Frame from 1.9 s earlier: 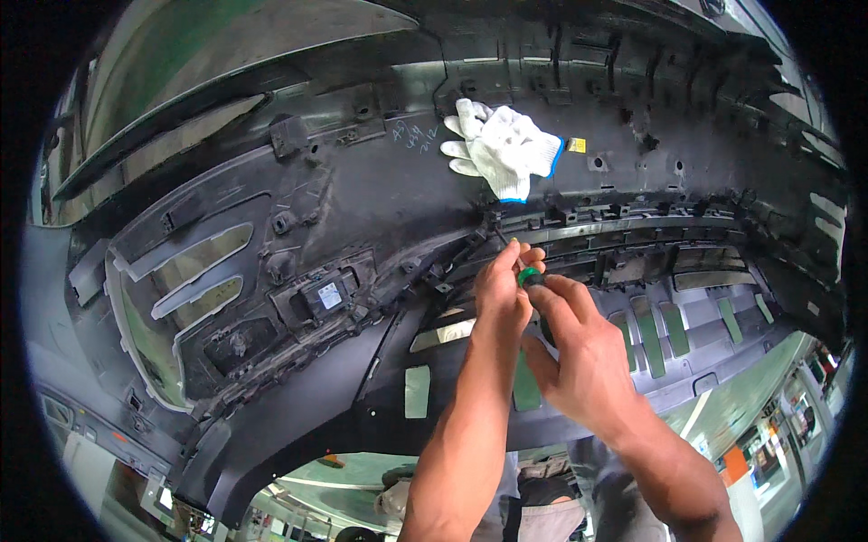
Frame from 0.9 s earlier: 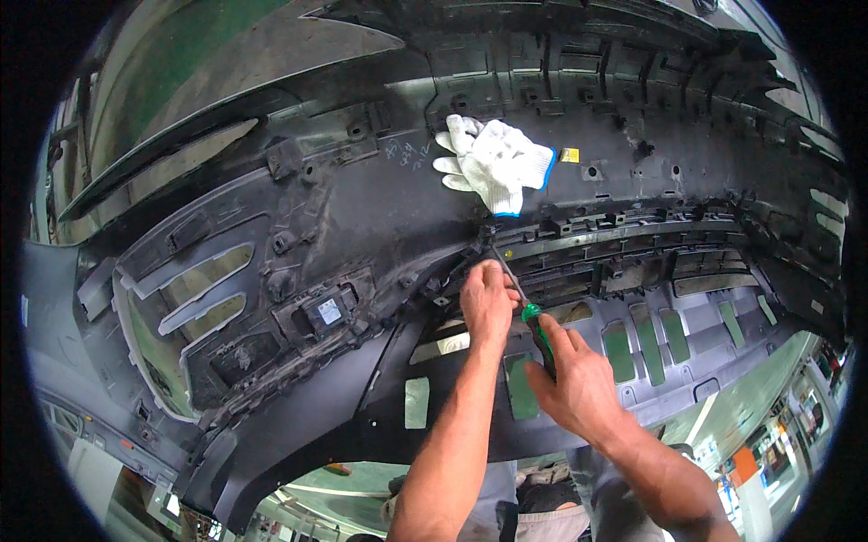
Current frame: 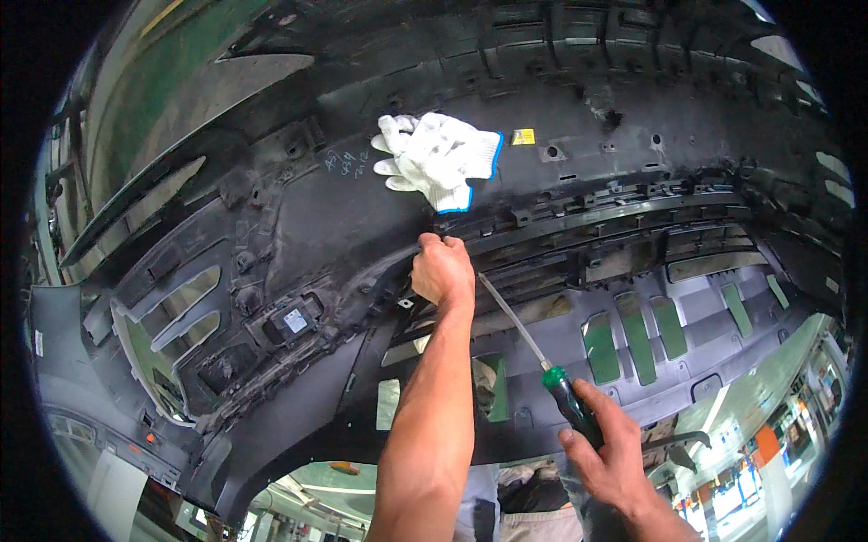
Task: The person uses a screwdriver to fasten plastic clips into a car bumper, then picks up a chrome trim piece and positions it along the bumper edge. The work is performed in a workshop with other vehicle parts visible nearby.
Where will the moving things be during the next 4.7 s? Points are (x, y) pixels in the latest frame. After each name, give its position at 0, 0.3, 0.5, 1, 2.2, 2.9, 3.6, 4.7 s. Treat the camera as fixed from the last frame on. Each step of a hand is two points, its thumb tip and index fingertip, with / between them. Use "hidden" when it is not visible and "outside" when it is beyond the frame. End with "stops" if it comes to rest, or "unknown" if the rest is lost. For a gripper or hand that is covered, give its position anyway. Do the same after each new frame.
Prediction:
green-handled screwdriver: (552, 375) (569, 375) (566, 377) (557, 343) (530, 374) (550, 414) (548, 386) (504, 302)
small dark screw: hidden hidden hidden hidden (418, 261) (427, 347) (452, 310) (441, 249)
left hand: (445, 237)/(437, 248) (443, 239)/(433, 248) (442, 239)/(433, 246) (472, 315)/(472, 310) (446, 360)/(447, 347) (412, 346)/(426, 336) (445, 300)/(458, 294) (469, 244)/(462, 234)
right hand: (566, 434)/(583, 384) (580, 432)/(597, 383) (578, 432)/(595, 385) (556, 405)/(563, 365) (533, 423)/(549, 379) (567, 456)/(574, 409) (577, 448)/(580, 398) (516, 370)/(493, 327)

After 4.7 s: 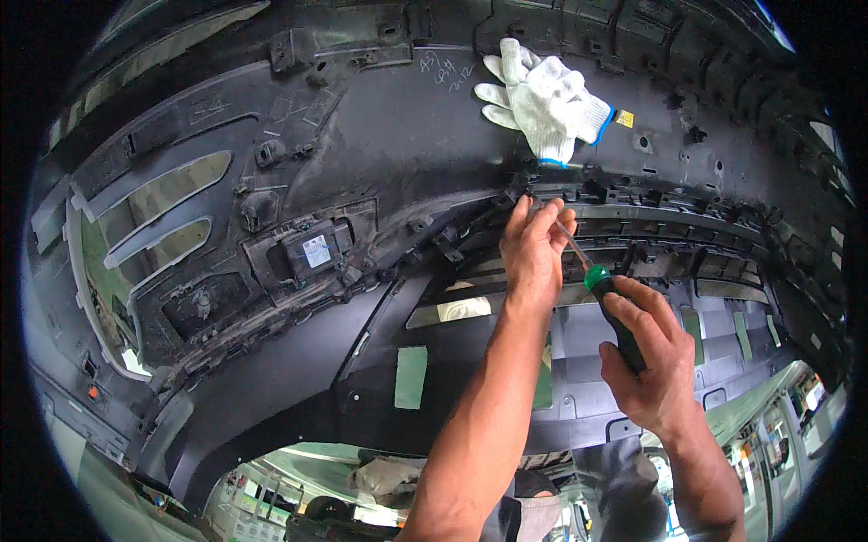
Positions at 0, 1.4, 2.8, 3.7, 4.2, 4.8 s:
green-handled screwdriver: (594, 275) (575, 233) (571, 229) (569, 229) (565, 239) (556, 243)
small dark screw: (533, 201) (513, 187) (500, 197) stops
left hand: (551, 205)/(531, 195) (539, 224)/(564, 225) (490, 408)/(488, 402) stops
right hand: (614, 350)/(612, 297) (593, 257)/(605, 226) (596, 243)/(619, 237) (591, 244)/(606, 258) (587, 283)/(603, 239) (575, 308)/(580, 259)

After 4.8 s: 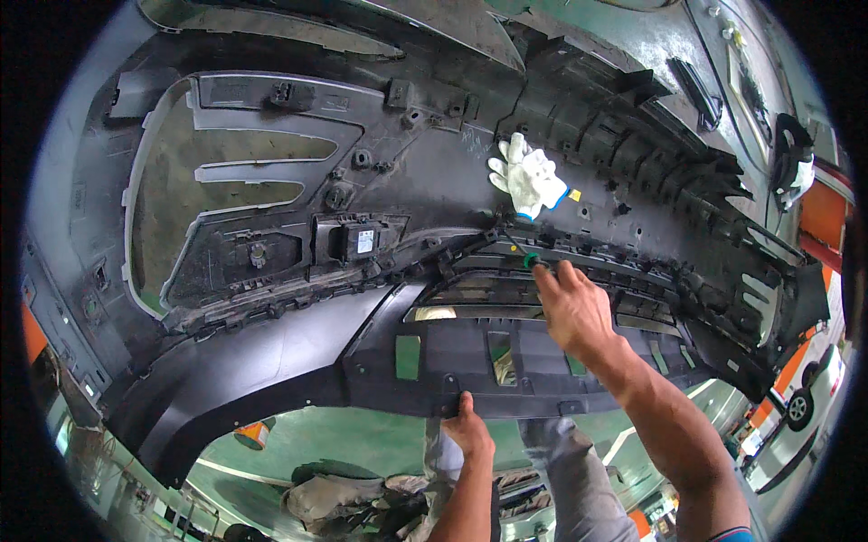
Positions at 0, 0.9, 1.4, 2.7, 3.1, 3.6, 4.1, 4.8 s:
green-handled screwdriver: (530, 260) (532, 267) (533, 266) (534, 265) (536, 266) (531, 259) (538, 268) (512, 433)
left hand: (465, 393)/(455, 391) (465, 392)/(455, 391) (464, 394)/(459, 394) (464, 392)/(457, 393) (464, 394)/(455, 394) (465, 393)/(457, 395) (464, 393)/(452, 396) (438, 458)/(439, 459)
right hand: (540, 299)/(544, 271) (544, 299)/(537, 267) (545, 304)/(540, 270) (533, 277)/(539, 266) (547, 268)/(541, 265) (534, 264)/(539, 257) (548, 275)/(548, 269) (527, 474)/(520, 449)

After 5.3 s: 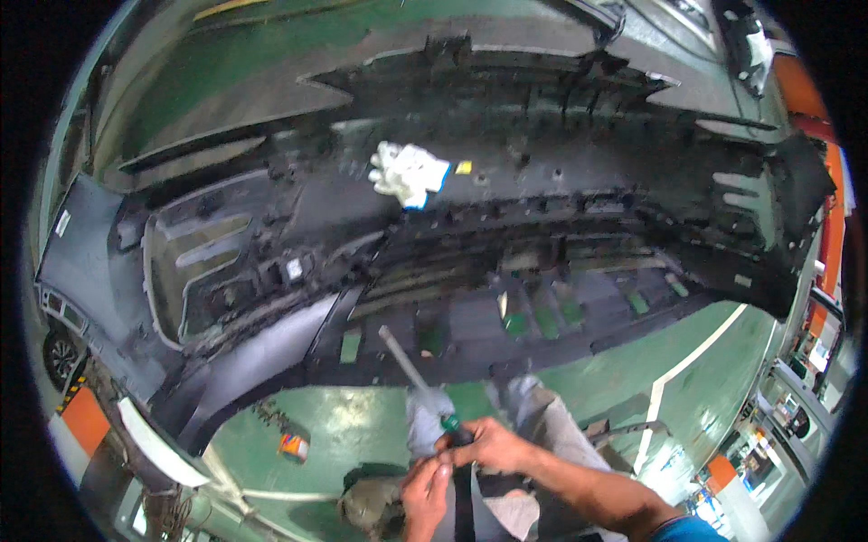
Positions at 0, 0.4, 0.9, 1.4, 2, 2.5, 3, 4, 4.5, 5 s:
green-handled screwdriver: (446, 420) (468, 433) (425, 485) (434, 492) (414, 457) (331, 383) (330, 380) (329, 381) (328, 380) (301, 468)
small dark washer-head screw: hidden hidden hidden hidden hidden hidden hidden hidden (260, 452) (287, 474)
left hand: (445, 468)/(447, 457) (406, 493)/(427, 479) (366, 500)/(388, 502) (391, 516)/(385, 511) (353, 481)/(355, 485) (310, 442)/(313, 446) (308, 424)/(312, 427) (283, 420)/(285, 420) (262, 455)/(258, 453) (290, 493)/(283, 491)
right hand: (447, 460)/(439, 452) (433, 494)/(427, 480) (388, 524)/(386, 512) (408, 519)/(412, 512) (432, 480)/(425, 457) (338, 393)/(331, 378) (335, 391)/(329, 376) (335, 392)/(330, 379) (333, 388)/(328, 375) (312, 494)/(312, 478)

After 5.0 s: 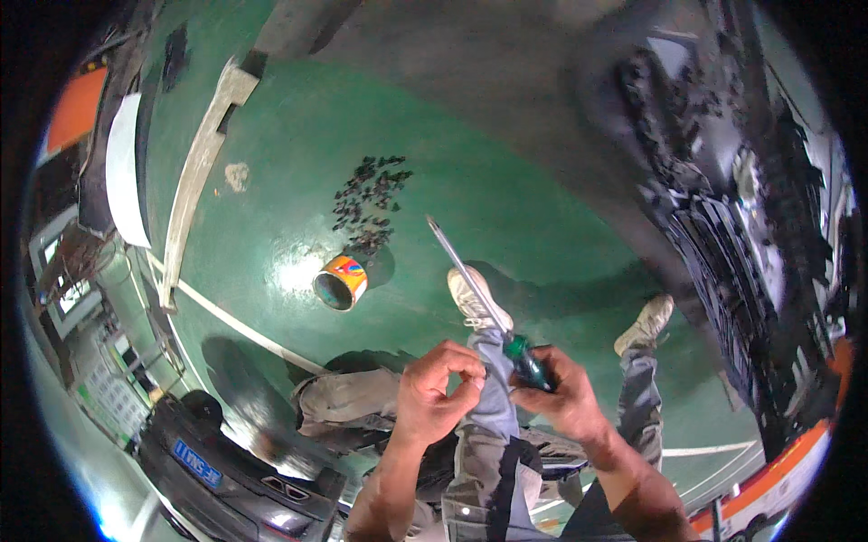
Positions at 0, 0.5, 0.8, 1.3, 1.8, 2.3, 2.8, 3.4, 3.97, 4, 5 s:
green-handled screwdriver: (513, 343) (730, 400) (772, 405) (776, 417) (776, 418) (774, 422) (778, 409) (778, 346) (768, 332) stops
small dark washer-head screw: (518, 346) (700, 440) (759, 435) (804, 326) (806, 350) (800, 367) (797, 350) (771, 297) (761, 282) stops
left hand: (477, 383)/(477, 376) (688, 450)/(700, 437) (753, 444)/(759, 435) (802, 334)/(799, 324) (810, 347)/(807, 341) (804, 362)/(802, 359) (799, 344)/(799, 343) (757, 288)/(757, 294) (755, 271)/(749, 277) (754, 270)/(746, 274) (738, 269)/(741, 259)
right hand: (515, 399)/(522, 369) (703, 445)/(710, 419) (760, 440)/(765, 417) (769, 450)/(775, 416) (771, 445)/(775, 416) (769, 444)/(776, 421) (775, 432)/(780, 409) (779, 373)/(785, 365) (773, 355)/(775, 349) (773, 354)/(774, 349) (771, 346)/(773, 341)

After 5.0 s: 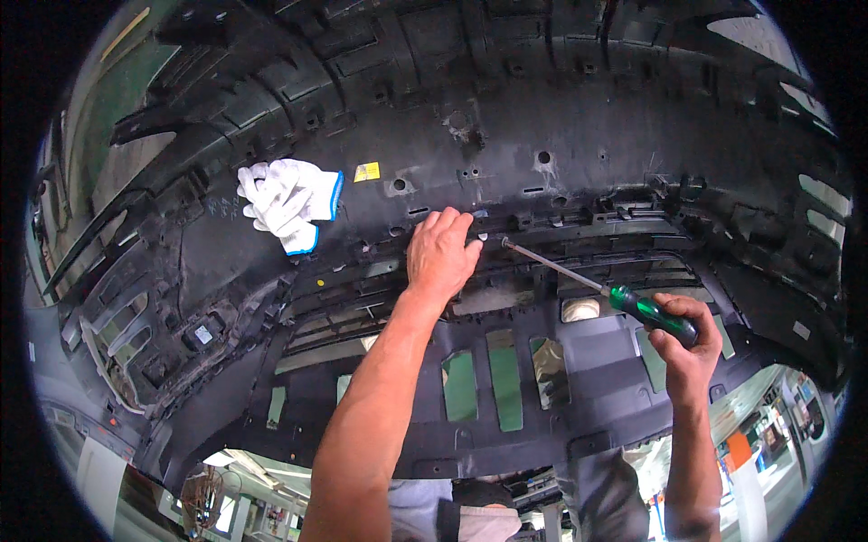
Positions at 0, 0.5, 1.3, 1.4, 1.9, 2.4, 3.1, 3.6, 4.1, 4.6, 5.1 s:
green-handled screwdriver: (617, 295) (616, 296) (597, 277) (593, 273) (580, 276) (587, 290) (654, 334) (705, 335) (710, 337) (722, 302) (720, 290)
small dark washer-head screw: (506, 243) (509, 243) (492, 232) (492, 228) (483, 233) (495, 241) (589, 264) (655, 249) (666, 253) (676, 223) (679, 222)
left hand: (476, 244)/(468, 220) (467, 220)/(453, 221) (469, 226)/(444, 209) (469, 226)/(444, 207) (475, 222)/(444, 207) (464, 226)/(438, 213) (449, 222)/(438, 219) (609, 197)/(611, 183) (624, 203)/(621, 194) (625, 230)/(634, 205) (625, 232)/(633, 204)
right hand: (655, 336)/(668, 310) (654, 337)/(667, 309) (640, 320)/(650, 293) (640, 317)/(648, 289) (627, 321)/(632, 292) (627, 337)/(638, 309) (677, 377)/(693, 355) (718, 381)/(733, 363) (724, 379)/(736, 364) (734, 349)/(749, 331) (732, 339)/(748, 318)

